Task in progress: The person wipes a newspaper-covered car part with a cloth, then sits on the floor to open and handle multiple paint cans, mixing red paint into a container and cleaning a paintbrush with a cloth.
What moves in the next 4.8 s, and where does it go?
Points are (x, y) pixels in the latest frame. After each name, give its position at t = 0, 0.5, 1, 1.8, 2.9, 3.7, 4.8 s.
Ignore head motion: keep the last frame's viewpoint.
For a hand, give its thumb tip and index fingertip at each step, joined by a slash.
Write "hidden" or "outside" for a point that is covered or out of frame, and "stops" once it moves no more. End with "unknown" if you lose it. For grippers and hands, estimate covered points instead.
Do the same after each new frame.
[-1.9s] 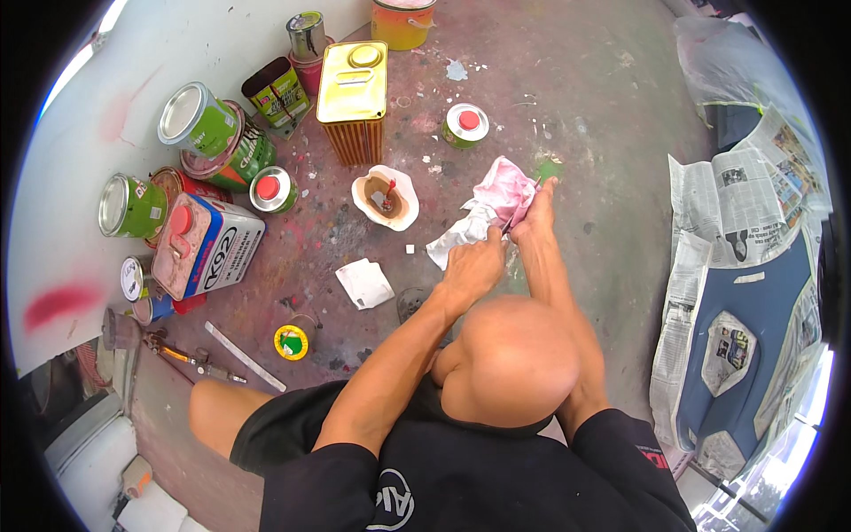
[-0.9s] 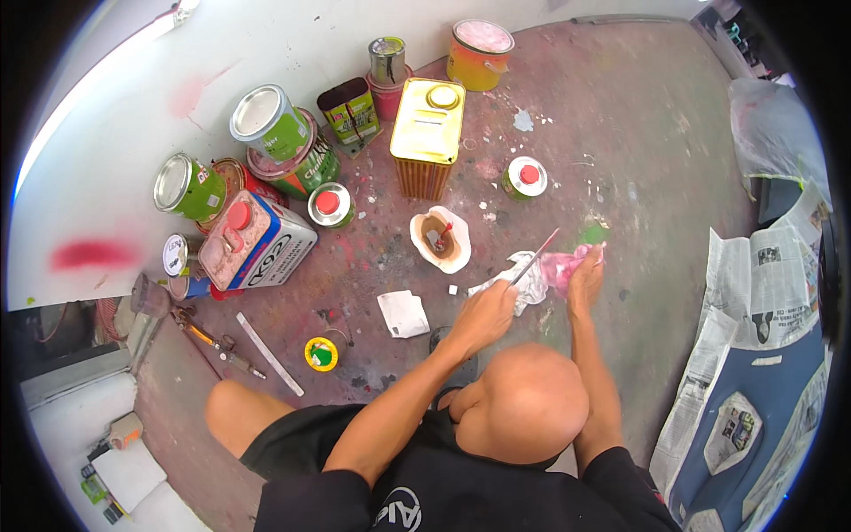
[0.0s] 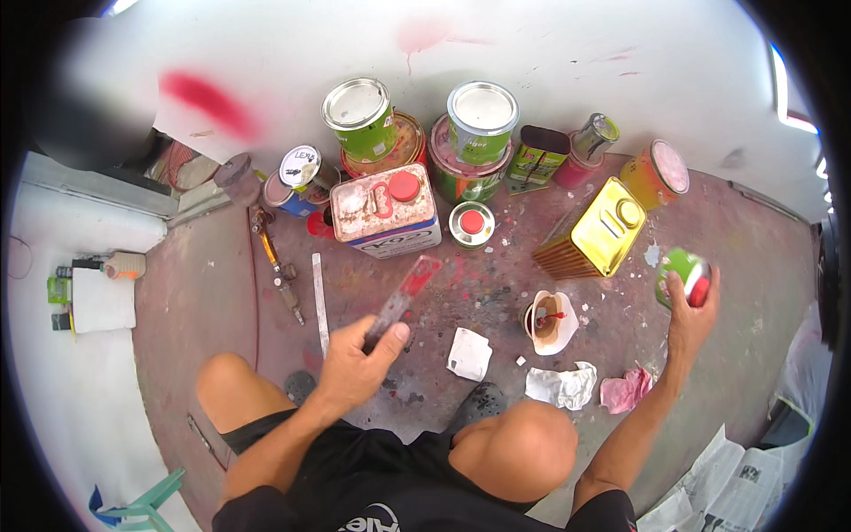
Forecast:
pink-stained rag: (624, 390) hidden hidden (648, 384) (643, 382) (642, 377) (649, 388)
red-stained metal mixing spatula: (402, 303) (349, 290) (276, 272) (400, 263) (471, 260) (521, 120) (547, 307)
small green can with red cap: (682, 279) (361, 85) (346, 89) stops
small green can with red cap: (471, 223) (471, 223) (471, 223) (471, 223) (467, 247) (490, 116) (475, 95)
left hand: (404, 327)/(397, 344) (347, 328)/(355, 348) (297, 312)/(297, 347) (391, 302)/(398, 304) (476, 269)/(443, 227) (511, 159)/(446, 107) (563, 365)/(580, 344)
right hand: (672, 275)/(707, 268) (353, 114)/(398, 43) (321, 104)/(386, 37) (623, 392)/(638, 395) (640, 386)/(664, 394) (629, 367)/(655, 377) (647, 381)/(649, 378)

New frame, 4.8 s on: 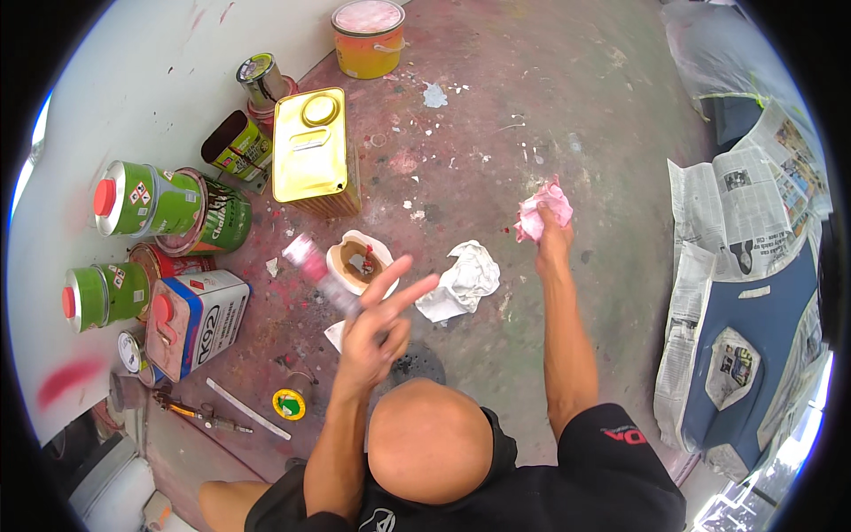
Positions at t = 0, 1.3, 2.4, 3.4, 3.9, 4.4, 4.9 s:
pink-stained rag: (543, 210) (468, 215) stops
red-stained metal mixing spatula: (320, 275) (322, 371) (316, 369) (316, 118) (310, 153) (287, 174) (241, 198)
gold rectangular thinner tin: (315, 153) (315, 153) (315, 153) (315, 128) (301, 155) (281, 174) (256, 185)
small white square scrap: (394, 306) (394, 306) (357, 345) (390, 154) (418, 101) hidden hidden
left hand: (384, 307)/(397, 262) (337, 382)/(354, 380) (336, 381)/(337, 377) (347, 160)/(267, 166) (305, 197)/(254, 153) (281, 224)/(230, 172) (254, 233)/(202, 223)
right hand: (538, 204)/(540, 197) (463, 260)/(490, 235) (366, 342)/(359, 331) (398, 153)/(400, 137) (417, 103)/(422, 101) (385, 23)/(389, 11) (454, 143)/(466, 120)

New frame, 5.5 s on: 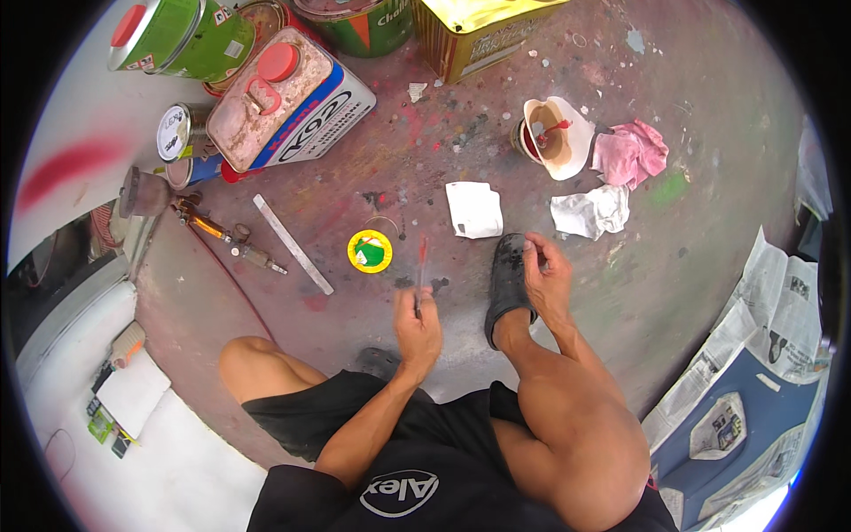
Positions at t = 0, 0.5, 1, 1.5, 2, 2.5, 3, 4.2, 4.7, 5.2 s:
red-stained metal mixing spatula: (422, 273) (355, 235) (415, 215) (448, 198) (479, 209) (485, 214) (507, 223) (526, 204) (542, 212) (148, 137)
clean white paper strainer: (473, 210) (473, 210) (456, 211) (474, 206) (494, 222) (532, 248) (556, 259) (541, 262) (541, 258) (250, 128)
left hand: (429, 293)/(417, 285) (392, 258)/(343, 238) (445, 233)/(444, 240) (470, 223)/(454, 223) (487, 231)/(486, 233) (511, 244)/(501, 256) (528, 253)/(518, 257) (522, 241)/(514, 232) (512, 246)/(508, 230) (224, 150)/(208, 148)
right hand: (528, 244)/(529, 234) (478, 229)/(491, 217) (469, 234)/(482, 225) (475, 259)/(478, 249) (497, 273)/(500, 262) (518, 275)/(529, 261) (583, 263)/(572, 266) (563, 252)/(568, 241) (559, 251)/(570, 227) (574, 238)/(583, 223)

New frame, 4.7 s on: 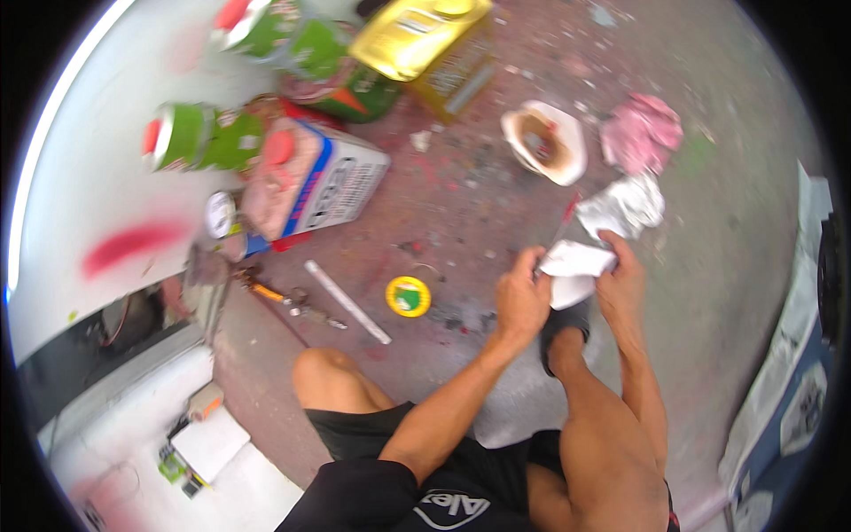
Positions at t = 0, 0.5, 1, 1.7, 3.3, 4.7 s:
red-stained metal mixing spatula: (565, 223) (196, 219) (222, 215) (208, 270) (254, 467) outside
clean white paper strainer: (574, 270) (266, 204) (288, 197) (283, 200) (283, 200) hidden
crumpled white rag: (621, 206) (621, 206) (611, 205) (607, 221) hidden hidden
small can with stained paper strainer: (543, 141) (543, 141) (543, 141) (543, 141) (693, 306) hidden
left hand: (544, 265)/(537, 250) (260, 224)/(248, 224) (263, 223)/(246, 219) (238, 280)/(230, 261) (293, 480)/(284, 455) outside
right hand: (594, 259)/(600, 231) (606, 241)/(614, 223) (626, 201)/(651, 189) (616, 238)/(632, 215) (639, 316)/(708, 260) unknown

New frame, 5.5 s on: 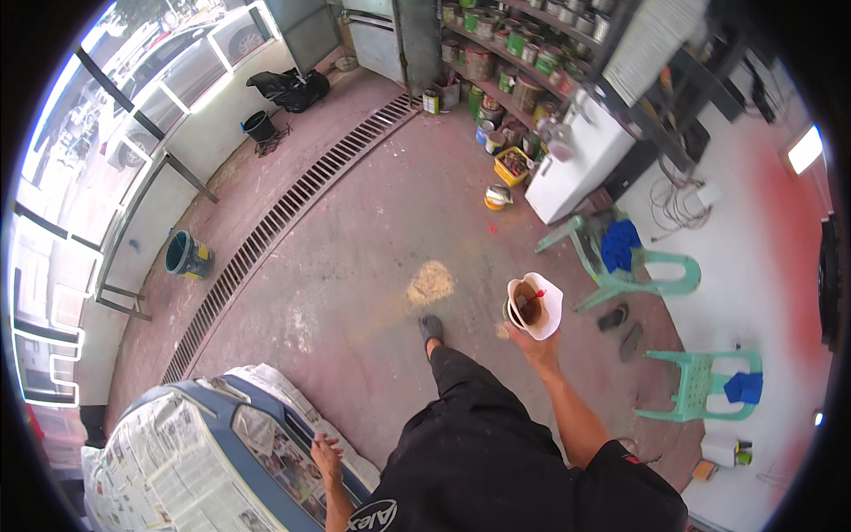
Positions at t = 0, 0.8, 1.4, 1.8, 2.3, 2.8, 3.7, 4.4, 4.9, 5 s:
red-stained metal mixing spatula: (304, 426) (255, 244) (229, 117) (230, 93) (256, 83) (249, 84) (239, 72) (236, 75) (245, 72) (246, 71)
small can with stained paper strainer: (532, 306) (338, 76) (304, 36) (282, 32) (269, 49) (271, 75) (285, 70) (274, 66) (260, 60) (260, 60)
black trash bag: (290, 89) (290, 89) (290, 89) (290, 89) (290, 89) (280, 94) (274, 90) (282, 104) (290, 91) (290, 88)
left hand: (317, 434)/(327, 435) (260, 252)/(265, 259) (237, 112)/(241, 118) (238, 85)/(244, 92) (260, 74)/(266, 83) (256, 80)/(259, 80) (247, 72)/(250, 74) (244, 74)/(246, 77) (252, 68)/(254, 69) (252, 67)/(254, 67)
right hand: (509, 323)/(526, 301) (335, 97)/(347, 81) (302, 50)/(311, 43) (283, 45)/(289, 39) (271, 59)/(275, 54) (274, 80)/(274, 74) (296, 80)/(299, 70) (293, 69)/(293, 59) (285, 52)/(288, 53) (284, 49)/(287, 49)

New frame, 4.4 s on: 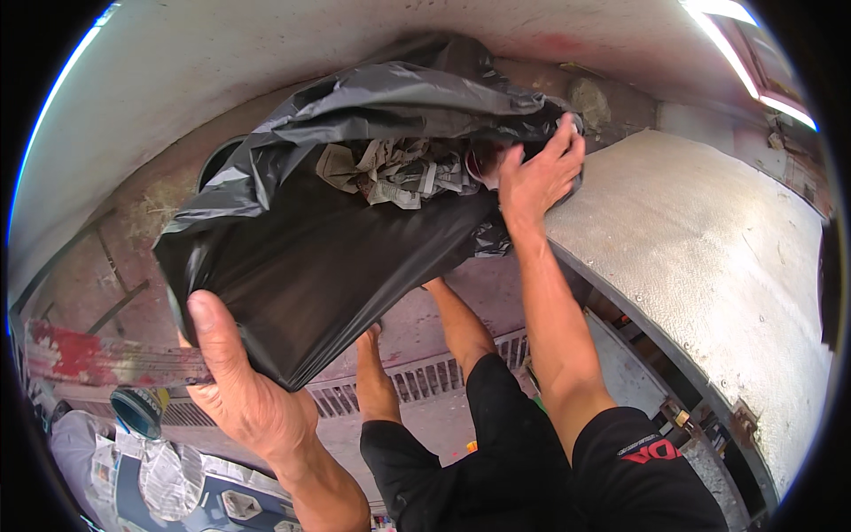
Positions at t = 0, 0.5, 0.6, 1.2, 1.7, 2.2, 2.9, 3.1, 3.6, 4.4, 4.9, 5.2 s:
red-stained metal mixing spatula: (117, 360) (222, 376) (235, 394) (150, 335) outside outside (397, 9) (243, 308) outside outside outside outside
small can with stained paper strainer: (484, 162) (467, 180) (467, 180) (467, 180) (467, 180) hidden hidden hidden hidden hidden hidden hidden
black trash bag: (359, 206) (422, 185) (432, 182) (432, 156) (468, 120) (503, 94) (479, 87) (479, 87) (479, 87) (479, 87) hidden hidden
left hand: (196, 309)/(214, 269) (300, 348)/(322, 343) (308, 363)/(335, 357) (254, 305)/(298, 288) outside/(292, 20) outside (408, 75)/(384, 51) (275, 332)/(271, 312) outside outside outside outside
right hand: (518, 147)/(571, 117) (609, 91)/(601, 92) (633, 89)/(627, 89) (666, 73)/(654, 77) (717, 162)/(696, 150) (656, 96)/(669, 113) (495, 260)/(490, 242) (485, 309)/(476, 295) (407, 437)/(393, 408) outside outside outside

